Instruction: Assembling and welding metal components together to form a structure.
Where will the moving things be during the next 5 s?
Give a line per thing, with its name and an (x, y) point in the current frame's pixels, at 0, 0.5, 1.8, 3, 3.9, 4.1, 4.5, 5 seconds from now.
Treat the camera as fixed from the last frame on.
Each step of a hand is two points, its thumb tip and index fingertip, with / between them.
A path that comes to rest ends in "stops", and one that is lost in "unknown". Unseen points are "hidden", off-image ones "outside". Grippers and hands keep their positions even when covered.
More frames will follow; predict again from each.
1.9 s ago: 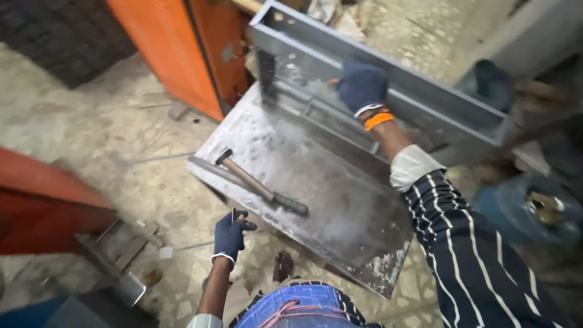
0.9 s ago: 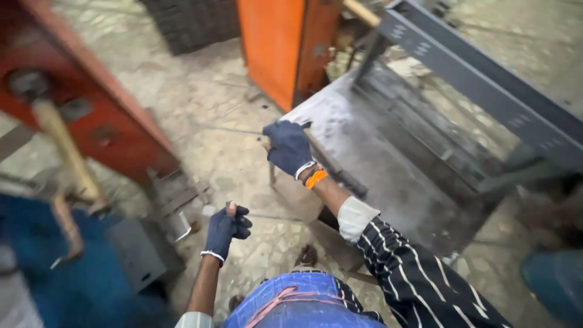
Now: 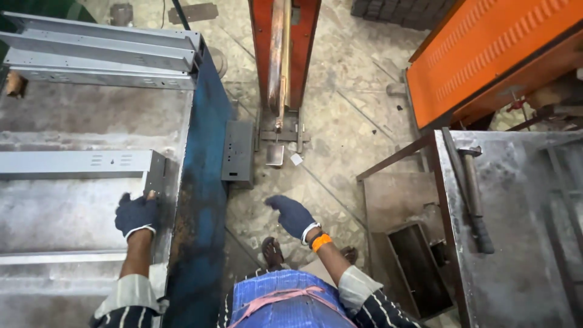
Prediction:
gray rectangular metal frame: (77, 208) (109, 209) (399, 204) (319, 181) (298, 178) stops
small flat metal strip: hidden hidden (352, 201) (305, 187) (252, 124) (258, 122) stops
left hand: (151, 193)/(142, 195) (221, 188)/(213, 194) (357, 189)/(360, 211) (313, 175)/(318, 178) (254, 129)/(253, 120) (262, 125)/(265, 112) (282, 128)/(275, 113) (282, 125)/(265, 102)
right hand: (282, 217)/(268, 202) (297, 212)/(290, 204) (368, 180)/(350, 165) (313, 172)/(315, 133) (296, 182)/(308, 128) (289, 176)/(308, 124) (287, 170)/(307, 124) (286, 171)/(307, 124)

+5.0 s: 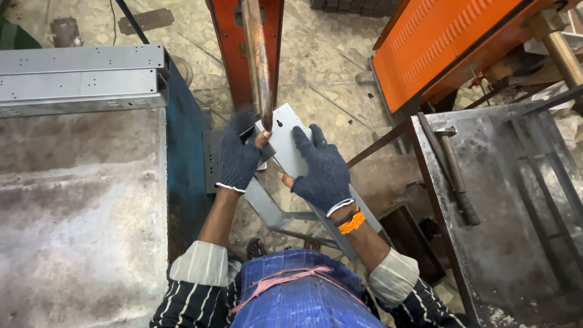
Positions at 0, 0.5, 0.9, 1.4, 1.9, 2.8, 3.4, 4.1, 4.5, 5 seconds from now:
gray rectangular metal frame: (301, 184) (300, 184) (301, 184) (297, 187) (299, 184) (316, 178) (313, 180) stops
left hand: (270, 132)/(249, 111) (268, 131)/(243, 99) (258, 130)/(255, 109) (259, 123)/(260, 115) (258, 120)/(260, 110) (259, 125)/(254, 112) (261, 127)/(256, 115) (269, 142)/(256, 116) (285, 144)/(261, 118) (284, 140)/(261, 119)
right hand: (283, 179)/(296, 128) (289, 178)/(297, 126) (289, 178)/(296, 126) (281, 176)/(296, 127) (284, 175)/(297, 125) (293, 171)/(301, 125) (297, 177)/(301, 126) (297, 176)/(303, 126) (295, 176)/(303, 125) (291, 168)/(292, 118)

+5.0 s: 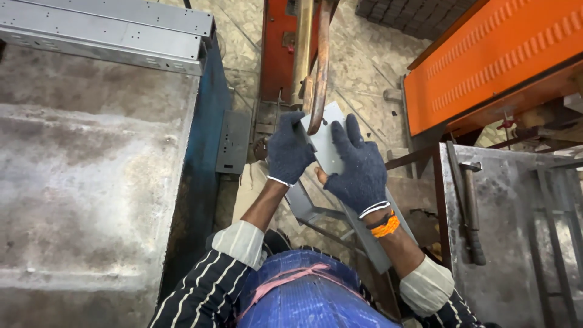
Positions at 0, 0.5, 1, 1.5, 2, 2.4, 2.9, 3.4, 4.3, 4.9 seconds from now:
gray rectangular metal frame: (337, 190) (335, 189) (336, 189) (342, 188) (341, 185) (342, 188) (345, 187) (356, 167) (336, 190) (320, 190)
left hand: (317, 141)/(301, 116) (316, 138)/(300, 115) (302, 128)/(298, 118) (308, 137)/(298, 119) (315, 134)/(294, 114) (318, 140)/(291, 117) (318, 158)/(299, 122) (323, 154)/(293, 130) (319, 157)/(305, 119) (313, 165)/(309, 131)
right hand: (320, 171)/(335, 122) (316, 169)/(335, 122) (318, 171)/(336, 125) (319, 170)/(338, 123) (313, 166)/(332, 121) (317, 172)/(330, 124) (326, 175)/(336, 128) (341, 170)/(331, 124) (325, 183)/(339, 132) (315, 181)/(351, 135)

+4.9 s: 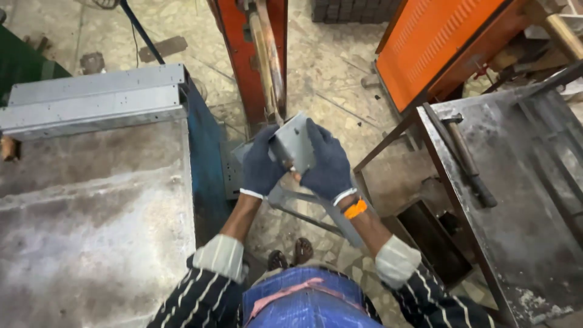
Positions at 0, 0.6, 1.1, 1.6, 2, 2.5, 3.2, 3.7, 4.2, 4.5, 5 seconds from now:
gray rectangular metal frame: (302, 178) (335, 210) (321, 203) (343, 187) (324, 194) (277, 197) (305, 198) (312, 191) (302, 197) (293, 210) (274, 229)
small flat metal strip: hidden hidden hidden (251, 151) (256, 151) (266, 144) (315, 159) (232, 144) (114, 161) (206, 163) (249, 163)
left hand: (292, 159)/(277, 130) (285, 179)/(288, 164) (244, 172)/(249, 173) (253, 160)/(256, 168) (256, 162)/(257, 166) (266, 163)/(259, 159) (317, 175)/(315, 161) (230, 157)/(249, 154) (117, 178)/(135, 171) (188, 182)/(198, 178) (244, 173)/(254, 189)
right hand: (294, 171)/(310, 121) (312, 201)/(339, 142) (338, 199)/(393, 121) (394, 178)/(421, 93) (404, 169)/(387, 104) (368, 145)/(375, 105) (309, 187)/(314, 181) (313, 195)/(323, 179) (329, 192)/(337, 177) (338, 190)/(343, 176) (326, 202)/(322, 186)

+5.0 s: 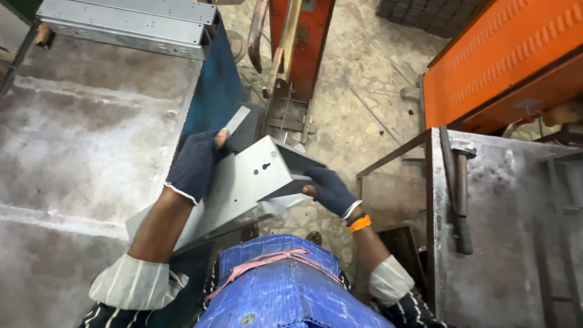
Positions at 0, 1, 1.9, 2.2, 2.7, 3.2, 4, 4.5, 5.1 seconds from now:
gray rectangular metal frame: (239, 196) (243, 150) (241, 134) (242, 139) (246, 139) stops
small flat metal strip: (234, 123) (238, 75) (235, 66) (246, 105) (313, 98) (305, 89) (295, 81) (294, 76) hidden
left hand: (224, 130)/(231, 151) (231, 85)/(237, 102) (229, 75)/(239, 89) (239, 108)/(249, 107) (257, 104)/(250, 76) (262, 104)/(255, 74) (262, 105)/(255, 76) (264, 103)/(254, 76) (260, 100)/(251, 78)
right hand: (302, 191)/(305, 175) (259, 144)/(291, 88) (263, 122)/(290, 74) (282, 106)/(308, 87) (322, 107)/(321, 106) (316, 113)/(313, 88) (299, 86)/(291, 73) (297, 77)/(292, 70) (295, 83)/(288, 76)

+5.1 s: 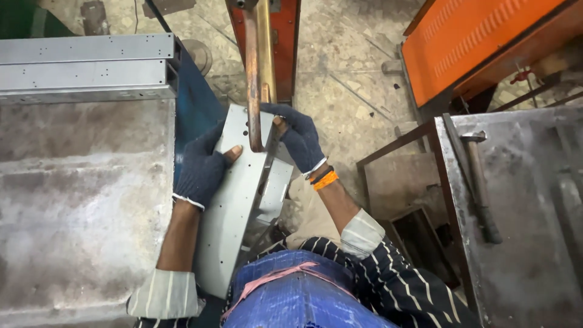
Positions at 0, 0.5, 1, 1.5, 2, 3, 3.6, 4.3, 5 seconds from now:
gray rectangular metal frame: (237, 196) (231, 203) (229, 205) (228, 209) (226, 207) (226, 205) (229, 203) (229, 206) (230, 201)
left hand: (240, 148)/(223, 123) (237, 155)/(225, 128) (234, 158)/(222, 128) (235, 159)/(226, 131) (234, 160)/(226, 130) (234, 160)/(226, 131) (234, 158)/(226, 130) stops
right hand: (274, 118)/(264, 110) (273, 127)/(268, 116) (267, 151)/(265, 121) (252, 157)/(265, 122) (253, 156)/(265, 122) (251, 159)/(267, 125) (255, 158)/(269, 123) (250, 162)/(269, 126) (261, 158)/(270, 123)

